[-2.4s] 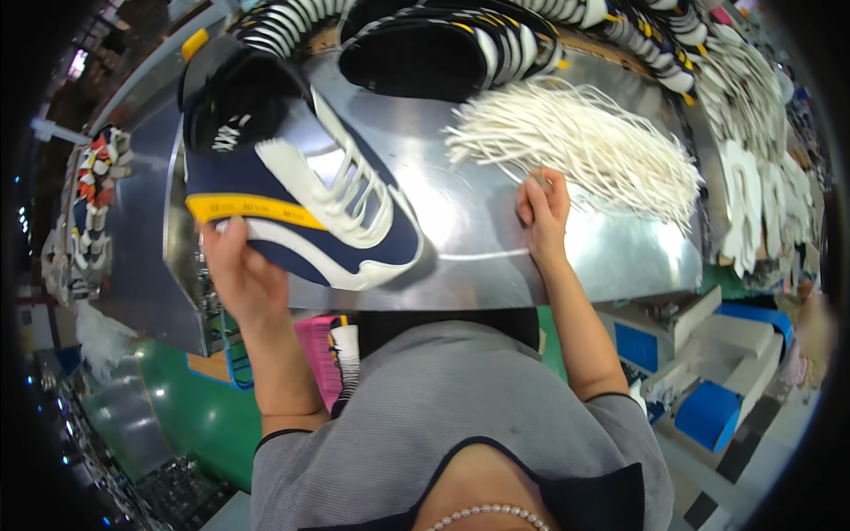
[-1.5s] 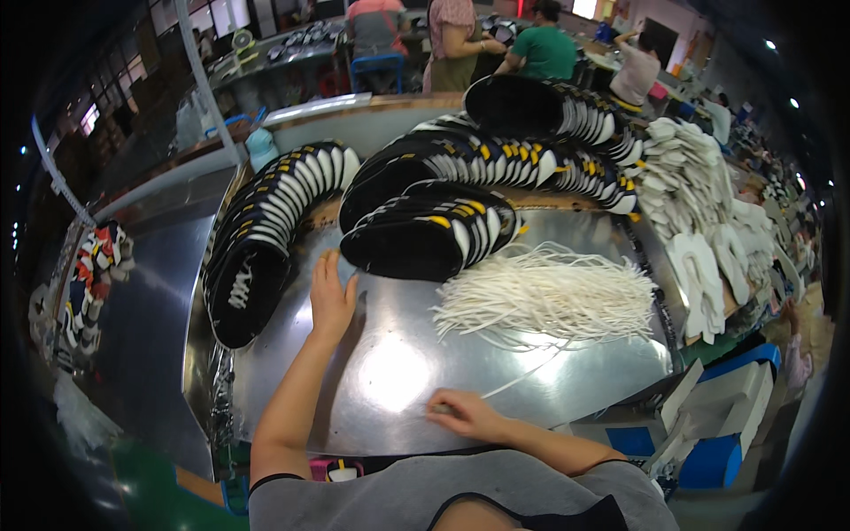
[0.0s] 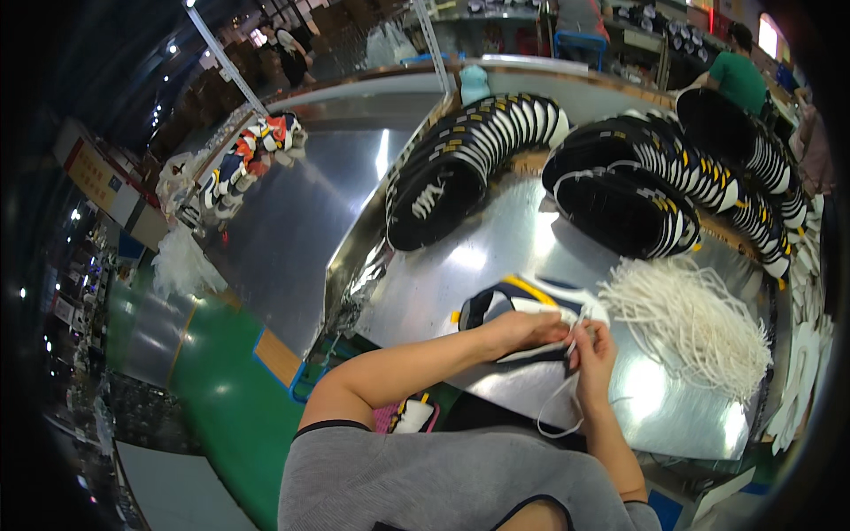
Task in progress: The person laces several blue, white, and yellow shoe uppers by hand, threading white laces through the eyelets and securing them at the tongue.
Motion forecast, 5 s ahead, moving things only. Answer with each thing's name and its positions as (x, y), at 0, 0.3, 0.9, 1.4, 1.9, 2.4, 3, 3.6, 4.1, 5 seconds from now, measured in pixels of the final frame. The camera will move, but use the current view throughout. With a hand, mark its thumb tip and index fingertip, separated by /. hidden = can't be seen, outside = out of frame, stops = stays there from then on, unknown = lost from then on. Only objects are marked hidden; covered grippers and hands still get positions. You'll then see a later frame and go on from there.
navy, white and yellow shoe upper: (531, 316) (538, 323) (538, 328) (520, 334) (528, 330) (541, 321) (568, 275) (545, 297) (537, 352) (530, 350)
white shoelace: (560, 398) (548, 394) (554, 393) (543, 390) (530, 404) (527, 412) (567, 364) (557, 380) (578, 367) (595, 337)
small gray lacing hook: hidden (588, 341) (588, 349) (615, 346) (639, 343) hidden hidden hidden (621, 360) (588, 371)
left hand: (556, 309)/(565, 321) (553, 323)/(573, 334) (559, 330)/(561, 321) (548, 349)/(555, 330) (554, 349)/(558, 340) (546, 369)/(546, 343) (564, 324)/(562, 315) (544, 327)/(546, 307) (537, 371)/(542, 356) (557, 361)/(544, 356)
right hand: (576, 325)/(573, 327) (575, 337)/(570, 338) (574, 348)/(577, 342) (574, 352)/(575, 345) (608, 349)/(625, 329) (596, 334)/(615, 316) (600, 318)/(598, 327) (590, 423)/(587, 424) (614, 350)/(612, 341) (579, 368)/(587, 360)

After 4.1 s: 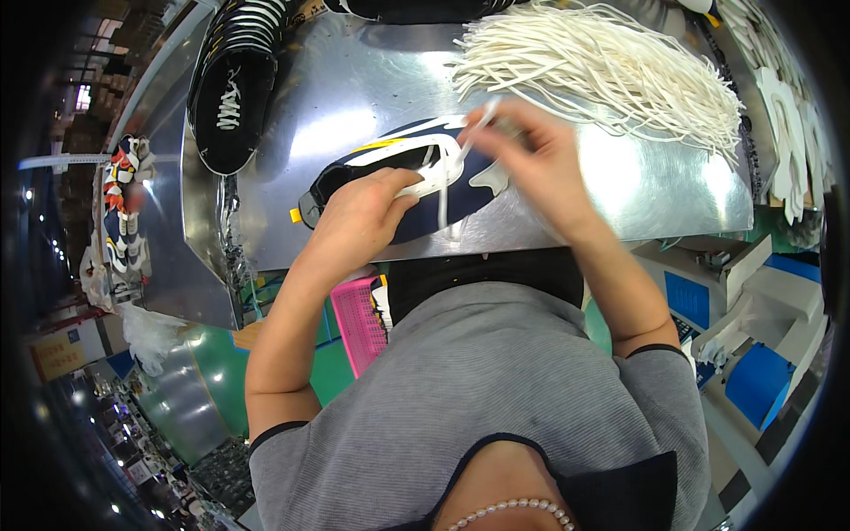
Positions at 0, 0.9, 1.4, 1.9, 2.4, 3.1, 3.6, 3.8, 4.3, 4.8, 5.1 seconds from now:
navy, white and yellow shoe upper: (409, 179) (405, 180) (411, 177) (396, 166) (402, 150) (416, 153) (439, 145) (459, 166) (472, 153) (462, 150) (474, 140)
white shoelace: (449, 173) (477, 124) (501, 116) (450, 169) (482, 227) (464, 218) (405, 151) (324, 173) (359, 121) (468, 179) (520, 184)
small gray lacing hook: (511, 135) (484, 171) (461, 187) (566, 151) (526, 127) (526, 127) (558, 143) (579, 148) (587, 152) (578, 146) (541, 149)
left hand: (415, 202)/(414, 180) (440, 176)/(424, 179) (439, 191)/(432, 176) (409, 212)/(426, 188) (422, 190)/(429, 172) (418, 151)/(419, 149) (277, 138)/(277, 132) (178, 192)/(174, 192) (213, 117)/(217, 108) (322, 191)/(334, 173) (494, 132)/(493, 124)
right hand: (489, 127)/(482, 115) (467, 173)/(476, 157) (463, 188)/(474, 181) (515, 167)/(522, 149) (488, 144)/(502, 109) (484, 136)/(502, 128) (518, 154)/(531, 139) (546, 155)/(552, 141) (554, 158)/(558, 147) (548, 158)/(556, 143) (517, 143)/(513, 135)

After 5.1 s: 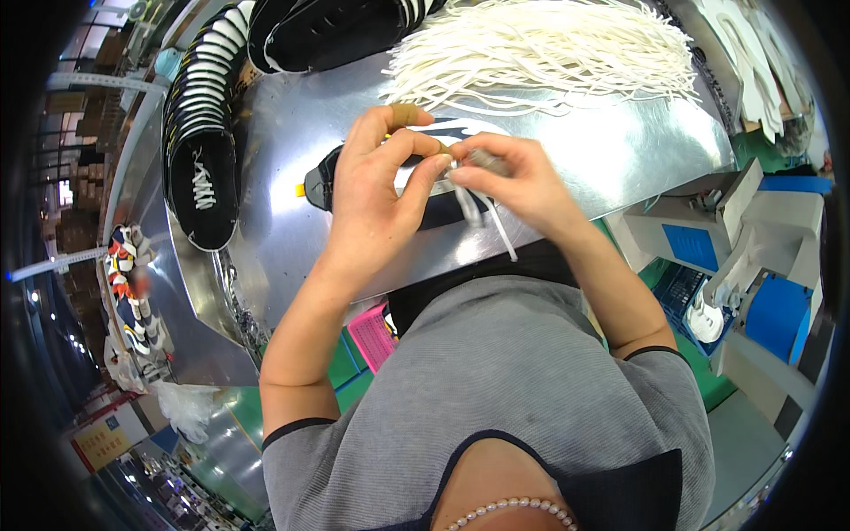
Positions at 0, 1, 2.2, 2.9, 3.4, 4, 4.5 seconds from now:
navy, white and yellow shoe upper: (418, 173) (421, 186) (421, 199) (409, 197) (414, 189) (407, 189) (404, 203)
white shoelace: (471, 202) (475, 214) (469, 210) (457, 192) (436, 175) (424, 172) (443, 199)
small gray lacing hook: (486, 161) (462, 164) (456, 139) (456, 179) (456, 209) (435, 205) (506, 201)
left hand: (433, 161)/(430, 154) (434, 172)/(428, 158) (438, 183)/(427, 166) (428, 235)/(417, 229) (430, 208)/(404, 197) (429, 227)/(419, 213) (425, 238)/(413, 232)
right hand: (460, 163)/(457, 153) (445, 174)/(455, 145) (446, 143)/(443, 135) (452, 126)/(453, 115) (458, 214)/(462, 196) (432, 208)/(443, 198) (464, 215)/(471, 204)

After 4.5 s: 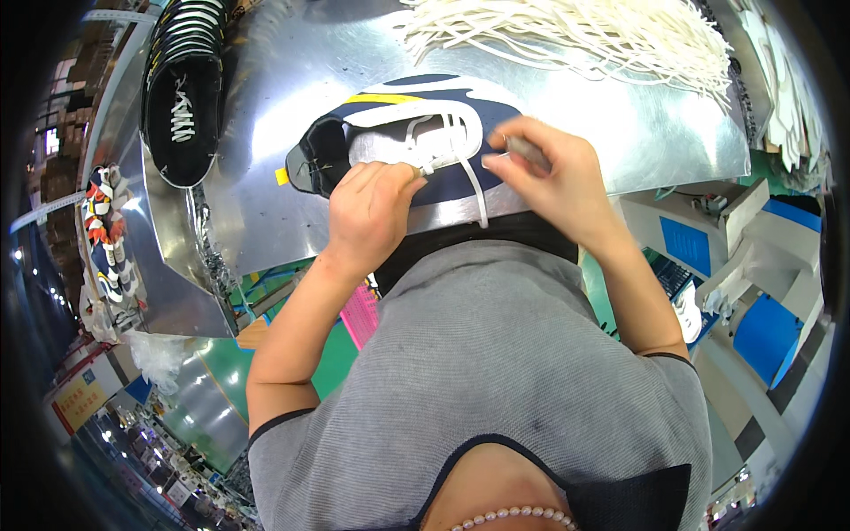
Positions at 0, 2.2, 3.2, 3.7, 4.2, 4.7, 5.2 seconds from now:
navy, white and yellow shoe upper: (405, 139) (409, 157) (419, 133) (418, 136) (419, 117) (407, 70) (410, 113)
white shoelace: (452, 139) (459, 164) (457, 127) (459, 133) (463, 110) (451, 83) (457, 102)
small gray lacing hook: (526, 151) (488, 134) (512, 128) (496, 98) (526, 153) (499, 121) (497, 97)
left hand: (424, 182)/(414, 173) (420, 156)/(399, 135) (390, 134)/(380, 100) (378, 151)/(373, 107) (437, 145)/(426, 134) (440, 131)/(425, 116) (431, 143)/(427, 112)
right hand: (475, 160)/(484, 149) (458, 137)/(471, 123) (488, 133)/(503, 120) (474, 95)/(481, 90) (506, 154)/(520, 148) (466, 127)/(465, 143) (466, 101)/(468, 88)

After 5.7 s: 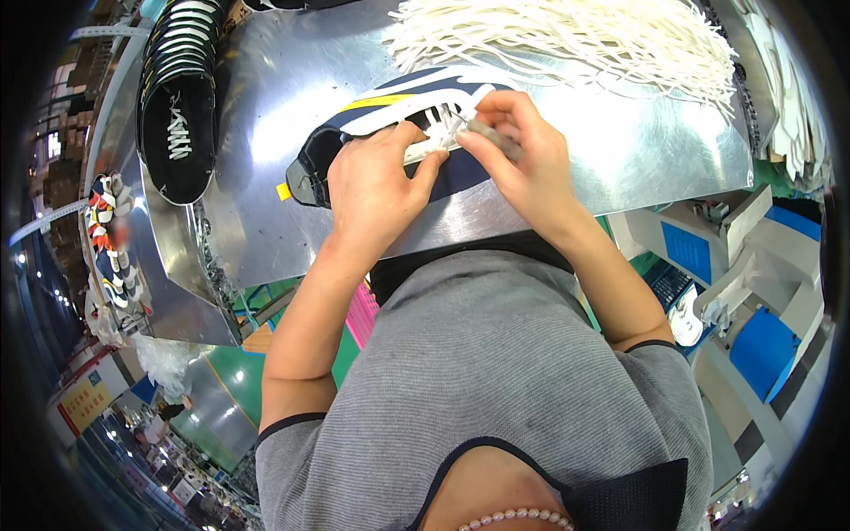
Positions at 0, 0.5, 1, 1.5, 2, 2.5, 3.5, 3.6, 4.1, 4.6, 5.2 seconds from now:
navy, white and yellow shoe upper: (401, 137) (407, 136) (394, 150) (387, 173) (393, 174) (391, 181) (404, 176) (406, 174) (409, 174) (411, 155) (403, 161)
white shoelace: (449, 122) (448, 118) (429, 157) (422, 190) (438, 178) (438, 180) (436, 175) (438, 173) (415, 171) (440, 151) (424, 148)
small gray lacing hook: (493, 138) (483, 170) (593, 135) (438, 157) (493, 119) (438, 122) (476, 131) (478, 119) (438, 180) (519, 217) (457, 166)
left hand: (441, 158)/(418, 146) (442, 167)/(421, 155) (411, 189)/(401, 188) (419, 203)/(412, 198) (429, 208)/(394, 155) (420, 160)/(383, 140) (415, 161)/(372, 123) (406, 166)/(358, 119) (416, 177)/(394, 129) (400, 170)/(369, 126) (415, 199)/(400, 185)
right hand: (465, 135)/(478, 110) (473, 166)/(483, 156) (555, 141)/(560, 113) (428, 180)/(421, 162) (450, 140)/(442, 131) (412, 143)/(412, 127) (451, 139)/(454, 119) (456, 126)/(458, 108) (429, 171)/(416, 164) (484, 223)/(471, 199) (417, 173)/(427, 180)

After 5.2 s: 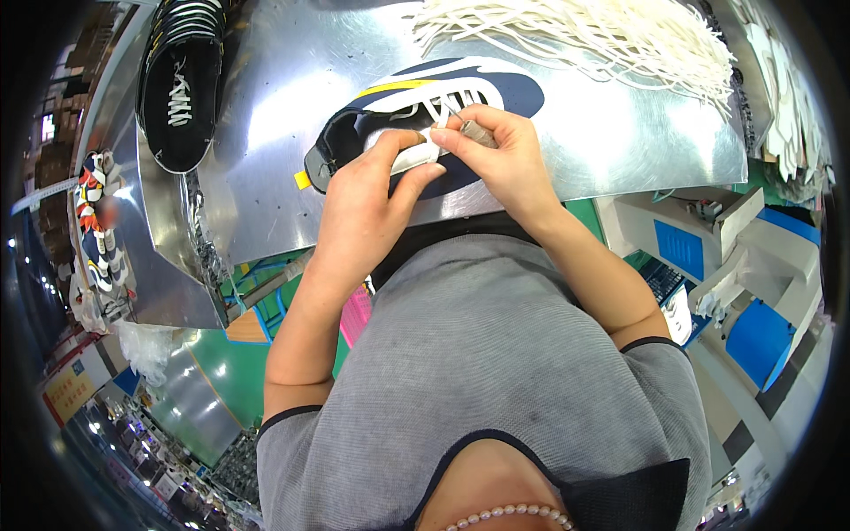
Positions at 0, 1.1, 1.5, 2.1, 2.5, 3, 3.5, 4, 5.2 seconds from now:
navy, white and yellow shoe upper: (422, 123) (425, 129) (443, 138) (447, 147) (439, 136) (393, 140) (161, 151) (176, 105) (176, 105)
white shoelace: (445, 113) (462, 127) (475, 136) (474, 147) (476, 136) (433, 139) (165, 152) (173, 104) (173, 104)
small gray lacing hook: (477, 133) (548, 119) (502, 83) (499, 110) (525, 122) (496, 94) (504, 94) (548, 67) outside
short stack of nested shoe uppers: hidden hidden hidden hidden hidden outside outside outside (315, 14)
left hand: (432, 163)/(417, 148) (435, 178)/(416, 127) (438, 195)/(434, 163) (408, 190)/(425, 182) (423, 131)/(422, 123) (376, 197)/(358, 171) (220, 82)/(194, 88) outside outside
right hand: (436, 136)/(445, 145) (520, 130)/(526, 120) (481, 85)/(483, 79) (488, 114)/(496, 105) (516, 132)/(519, 125) (478, 95)/(475, 91) (483, 98)/(487, 105) (522, 64)/(530, 61) outside

